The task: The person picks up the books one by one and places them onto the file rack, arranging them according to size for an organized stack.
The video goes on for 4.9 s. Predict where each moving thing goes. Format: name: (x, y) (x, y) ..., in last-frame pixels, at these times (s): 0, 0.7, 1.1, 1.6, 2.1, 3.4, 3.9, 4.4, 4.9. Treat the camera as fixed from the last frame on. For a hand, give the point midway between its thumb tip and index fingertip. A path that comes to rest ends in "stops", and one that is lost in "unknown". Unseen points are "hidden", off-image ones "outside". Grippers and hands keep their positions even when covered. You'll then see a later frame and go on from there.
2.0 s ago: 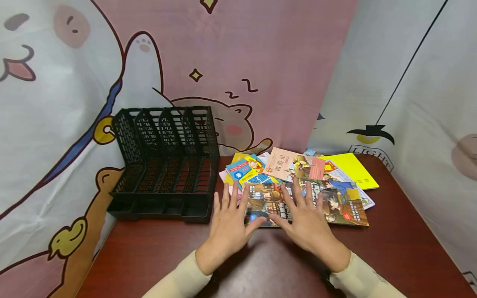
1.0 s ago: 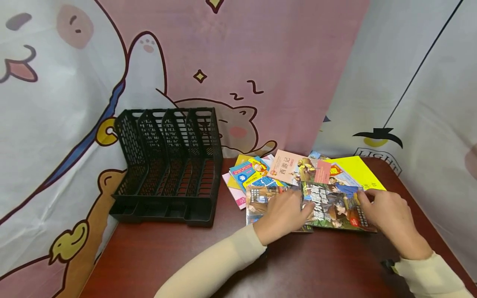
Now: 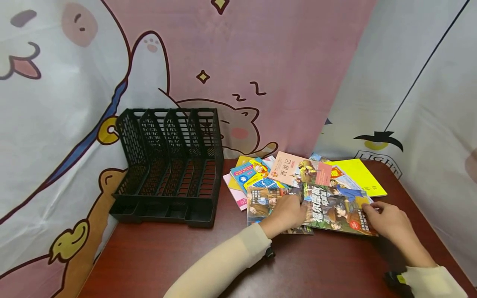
Sherlock Holmes book with green and orange cover: (337, 209) (319, 196) (286, 193) (278, 193) (283, 198) (268, 187) (256, 187) (234, 171) (211, 159)
left hand: (308, 209) (288, 189) (259, 184) (250, 178) (262, 172) (267, 165) (255, 173) (232, 154) (207, 141)
right hand: (375, 206) (350, 189) (313, 186) (304, 190) (302, 187) (282, 190) (272, 200) (256, 207) (229, 195)

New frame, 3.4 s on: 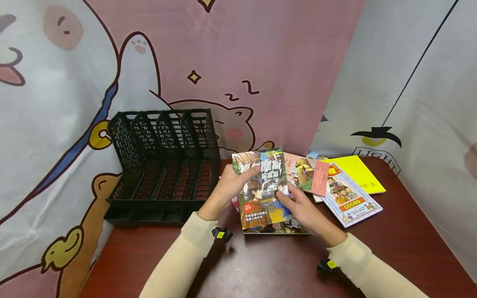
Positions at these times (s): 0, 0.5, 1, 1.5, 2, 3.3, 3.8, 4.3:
Sherlock Holmes book with green and orange cover: (262, 188) (250, 189) (226, 174) (202, 161) (196, 158) (200, 151) stops
left hand: (262, 166) (249, 174) (225, 156) (199, 143) (190, 139) (198, 146) (194, 141) (196, 140)
right hand: (278, 190) (267, 201) (251, 208) (224, 197) (209, 189) stops

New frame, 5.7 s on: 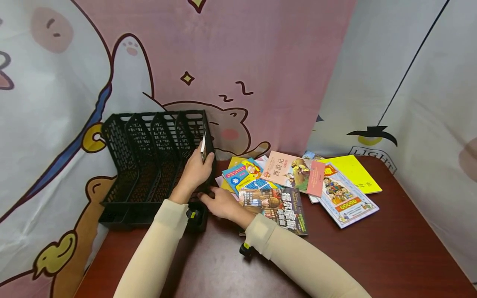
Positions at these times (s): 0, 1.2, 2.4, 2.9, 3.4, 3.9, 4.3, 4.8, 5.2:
Sherlock Holmes book with green and orange cover: (205, 154) (192, 155) stops
Sherlock Holmes book with dark brown cover: (274, 209) (274, 209) (273, 209) (276, 200) (280, 190) (282, 202) (277, 201) (268, 176) (263, 169)
left hand: (209, 145) (238, 173) (243, 214) (247, 204) (252, 197) (259, 199) (264, 191) (254, 172) (251, 173)
right hand: (205, 191) (291, 187) (302, 207) (303, 192) (307, 177) (298, 177) (293, 172) (288, 171) (278, 178)

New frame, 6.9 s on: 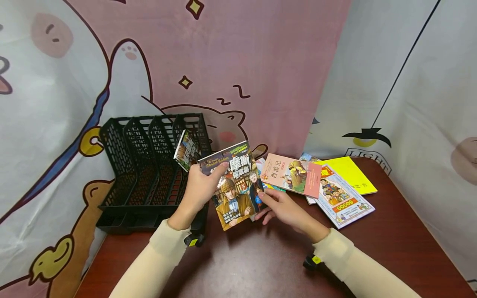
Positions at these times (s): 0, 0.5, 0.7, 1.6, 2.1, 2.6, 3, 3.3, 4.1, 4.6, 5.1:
Sherlock Holmes book with dark brown cover: (234, 185) (208, 177) (197, 175) (160, 150) (161, 142) (175, 136) (185, 143) (186, 144) (195, 152) stops
left hand: (230, 162) (200, 157) (189, 154) (141, 130) (147, 122) (166, 125) (179, 133) (180, 134) (194, 147) (199, 152) (201, 143)
right hand: (259, 197) (242, 202) (231, 204) (202, 199) stops

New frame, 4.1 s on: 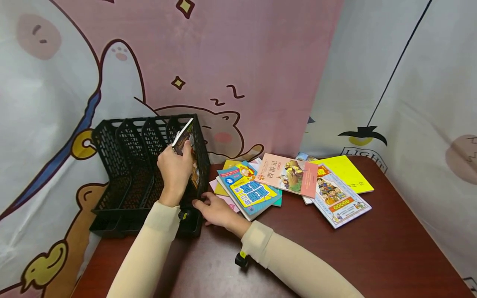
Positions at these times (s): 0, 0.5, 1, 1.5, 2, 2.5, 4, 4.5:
left hand: (188, 148) (194, 154) (195, 144) (216, 158) (248, 167) (270, 163) (270, 170) (262, 163)
right hand: (198, 200) (198, 200) (200, 199) (216, 195) (259, 181) (312, 168) (320, 177) (308, 171)

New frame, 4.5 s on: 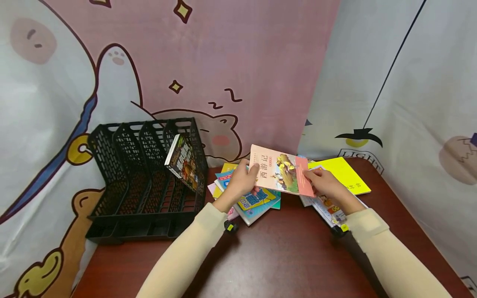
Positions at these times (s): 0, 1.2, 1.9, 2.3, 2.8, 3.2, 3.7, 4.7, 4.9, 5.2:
pink Journey to the West book: (280, 171) (258, 185) (262, 192) (255, 179) (245, 184) (233, 183) (200, 179) (154, 181) (148, 181) (133, 177)
left hand: (260, 166) (237, 172) (242, 167) (243, 162) (239, 163) (228, 163) (194, 159) (140, 162) (133, 164) (117, 160)
right hand: (306, 173) (285, 172) (278, 181) (275, 178) (265, 182) (255, 198) (239, 208) (194, 209) stops

